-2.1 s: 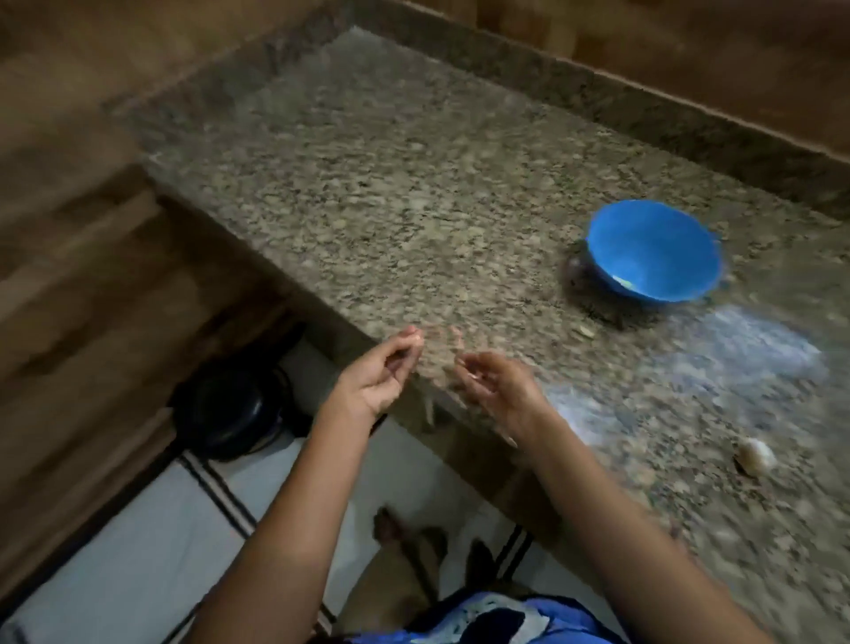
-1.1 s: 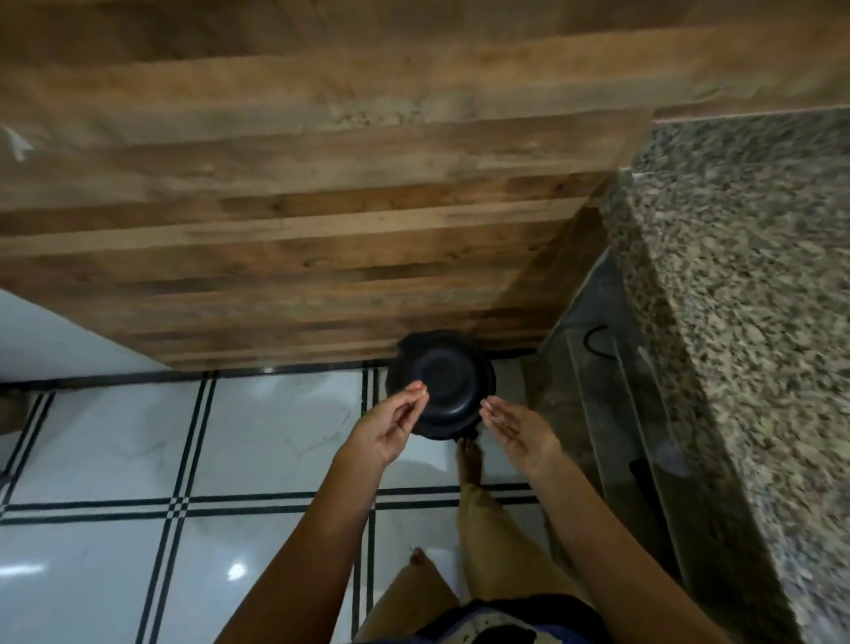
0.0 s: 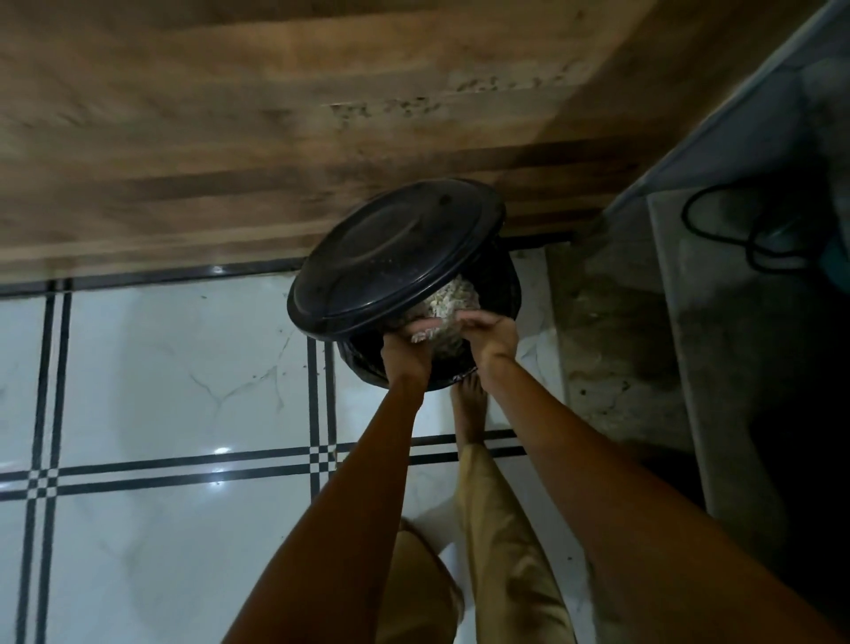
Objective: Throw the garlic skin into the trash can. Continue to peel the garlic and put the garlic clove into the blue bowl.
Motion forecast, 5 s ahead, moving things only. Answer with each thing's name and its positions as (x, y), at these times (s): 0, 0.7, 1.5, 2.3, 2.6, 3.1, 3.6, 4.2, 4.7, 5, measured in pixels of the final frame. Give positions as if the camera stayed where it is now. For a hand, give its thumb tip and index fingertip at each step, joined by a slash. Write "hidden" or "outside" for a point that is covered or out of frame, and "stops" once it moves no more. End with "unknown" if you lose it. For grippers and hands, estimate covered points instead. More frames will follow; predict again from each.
left hand: (422, 342)/(419, 329) outside unknown

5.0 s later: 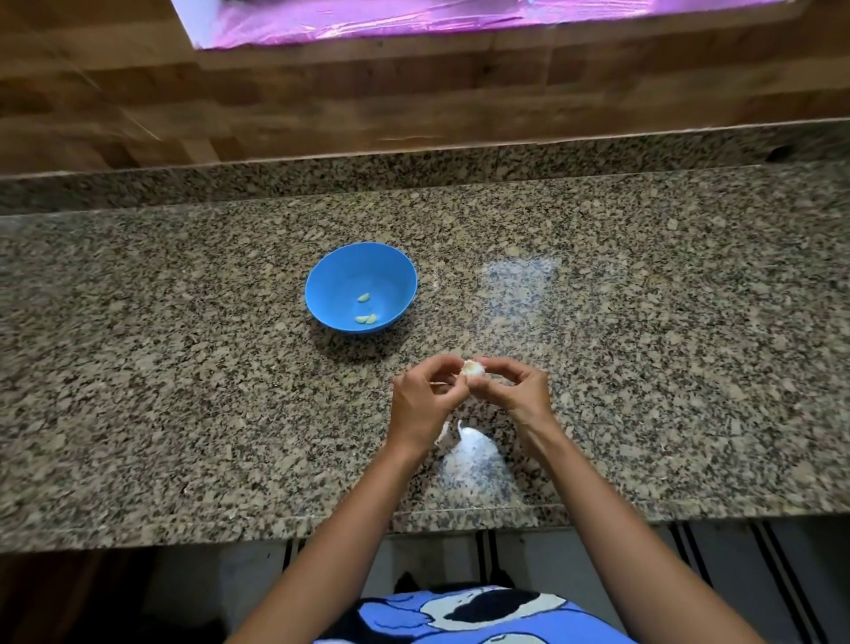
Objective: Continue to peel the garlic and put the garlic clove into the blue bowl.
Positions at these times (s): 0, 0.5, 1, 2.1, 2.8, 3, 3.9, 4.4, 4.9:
white garlic bulb: (473, 369) (498, 379) stops
small garlic clove: hidden (415, 392) hidden (432, 421) (443, 401) (446, 394) (448, 387) (447, 381) (452, 387)
left hand: (467, 376)/(466, 364) (418, 393)/(418, 383) (403, 375)/(413, 371) (432, 418)/(431, 417) (431, 409)/(433, 407) (444, 403)/(449, 400) (443, 388)/(446, 383) (441, 375)/(441, 374) (444, 383)/(448, 375)
right hand: (465, 383)/(474, 366) (488, 392)/(492, 360) (441, 396)/(442, 362) (448, 412)/(459, 413) (454, 397)/(448, 391) (448, 398)/(440, 384) (452, 387)/(444, 384) (447, 386)/(435, 379) (448, 388)/(440, 393)

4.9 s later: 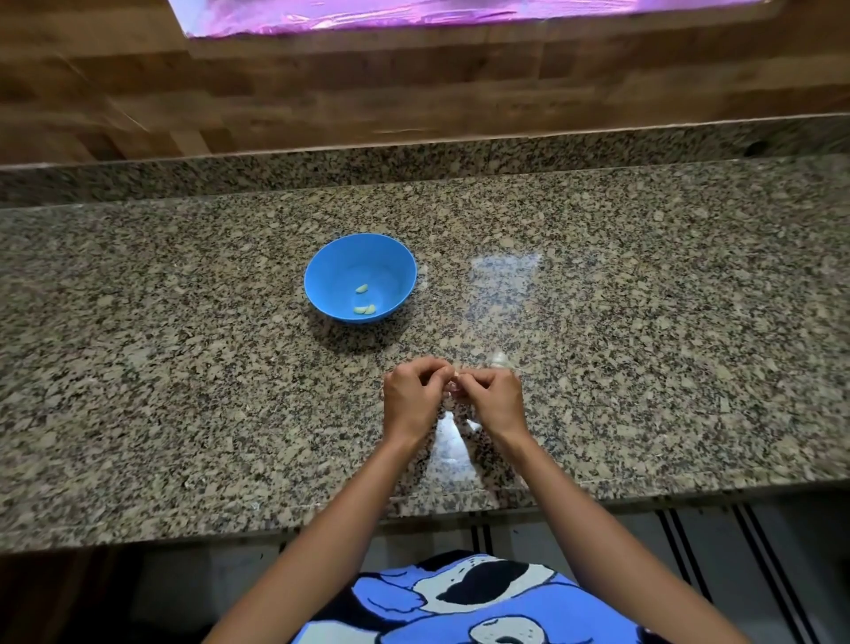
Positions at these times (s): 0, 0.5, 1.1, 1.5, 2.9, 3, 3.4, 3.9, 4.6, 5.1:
small garlic clove: (454, 373) (451, 372) (452, 373) (432, 352) (451, 386) (451, 387) (451, 391) (449, 382) (452, 372) (452, 374)
left hand: (447, 369)/(450, 361) (445, 371)/(449, 370) (449, 380)/(454, 367) (435, 361)/(442, 353) (450, 395)/(449, 379) (451, 397)/(450, 380) (453, 401)/(454, 386) (445, 391)/(448, 377) (453, 383)/(448, 373) (454, 385)/(449, 374)
right hand: (451, 374)/(443, 379) (457, 374)/(449, 379) (457, 378)/(450, 381) (463, 387)/(461, 406) (455, 388)/(450, 398) (452, 388)/(449, 399) (456, 391)/(453, 404) (457, 382)/(449, 393) (451, 376)/(450, 373) (452, 382)/(447, 381)

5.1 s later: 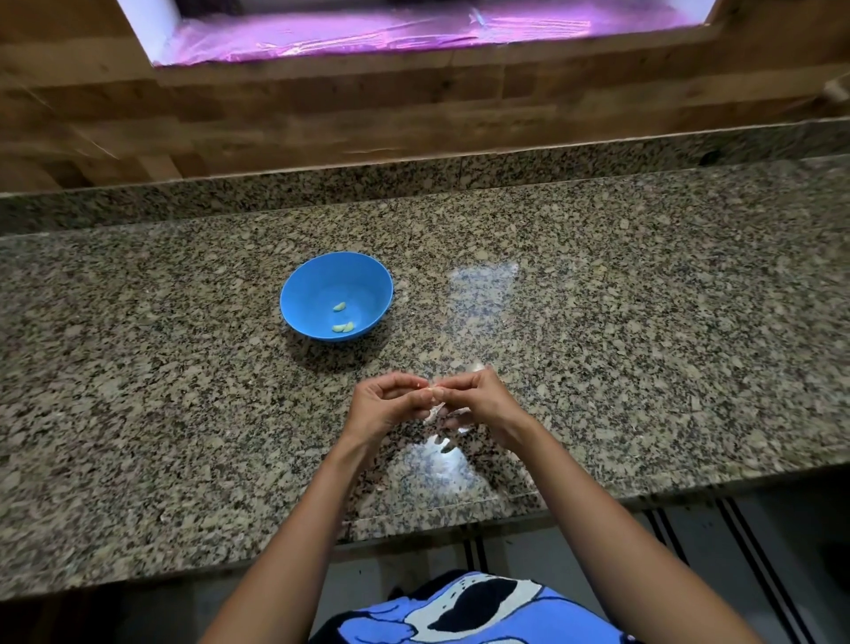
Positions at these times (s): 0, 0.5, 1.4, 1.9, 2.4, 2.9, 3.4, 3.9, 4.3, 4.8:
small garlic clove: (432, 388) (432, 380) (397, 384) (421, 390) (410, 384) hidden hidden hidden hidden hidden
bunch of garlic skins: (436, 413) (433, 404) (446, 399) (430, 410) (429, 401) (471, 411) (469, 420) (393, 433) (379, 428) (393, 418)
left hand: (434, 399)/(428, 388) (432, 385)/(427, 378) (393, 386)/(383, 361) (421, 392)/(418, 376) (410, 390)/(411, 377) (401, 384)/(407, 362) (409, 457)/(418, 444) (388, 424)/(391, 405) (364, 422)/(366, 407) (297, 466)/(254, 442)
right hand: (432, 396)/(427, 394) (426, 380)/(422, 378) (452, 389)/(444, 387) (427, 396)/(427, 398) (428, 393)/(423, 394) (471, 406)/(468, 409) (470, 408)/(466, 413) (384, 423)/(378, 424) (375, 426)/(367, 428) (392, 414)/(382, 418)

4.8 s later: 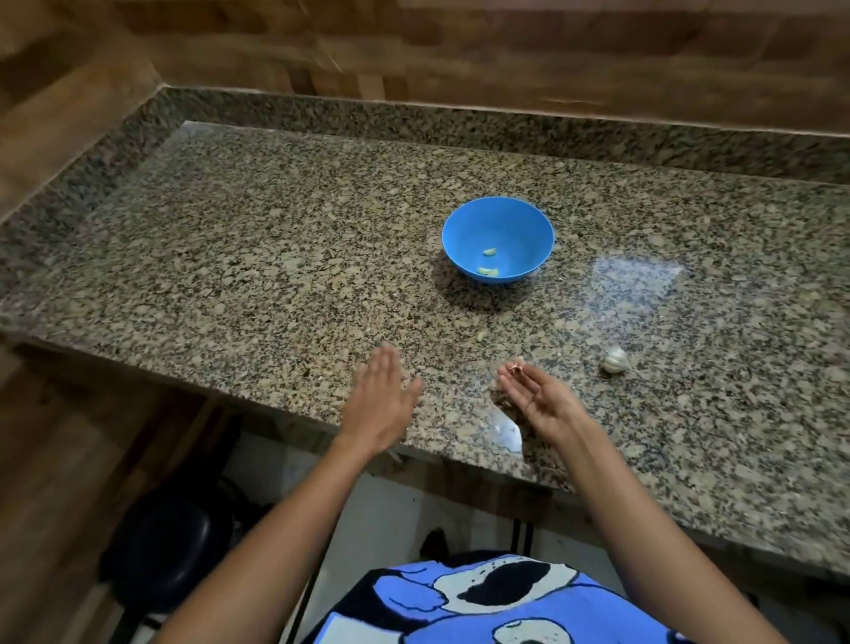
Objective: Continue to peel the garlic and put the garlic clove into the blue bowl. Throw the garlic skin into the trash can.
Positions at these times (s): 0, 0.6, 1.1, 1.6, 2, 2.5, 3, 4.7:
bunch of garlic skins: (515, 368) (646, 425) (548, 393) (495, 377) (485, 379) (169, 471) (72, 497) (184, 519)
left hand: (419, 377)/(388, 345) (560, 461)/(587, 461) (387, 414)/(414, 405) (424, 379)/(427, 371) (423, 384)/(425, 378) (86, 554)/(76, 541) outside (174, 551)/(180, 552)
right hand: (516, 364)/(505, 364) (645, 418)/(635, 417) (547, 386)/(542, 386) (496, 374)/(489, 374) (485, 373)/(477, 375) (169, 470)/(161, 477) (72, 495)/(60, 503) (176, 523)/(187, 512)

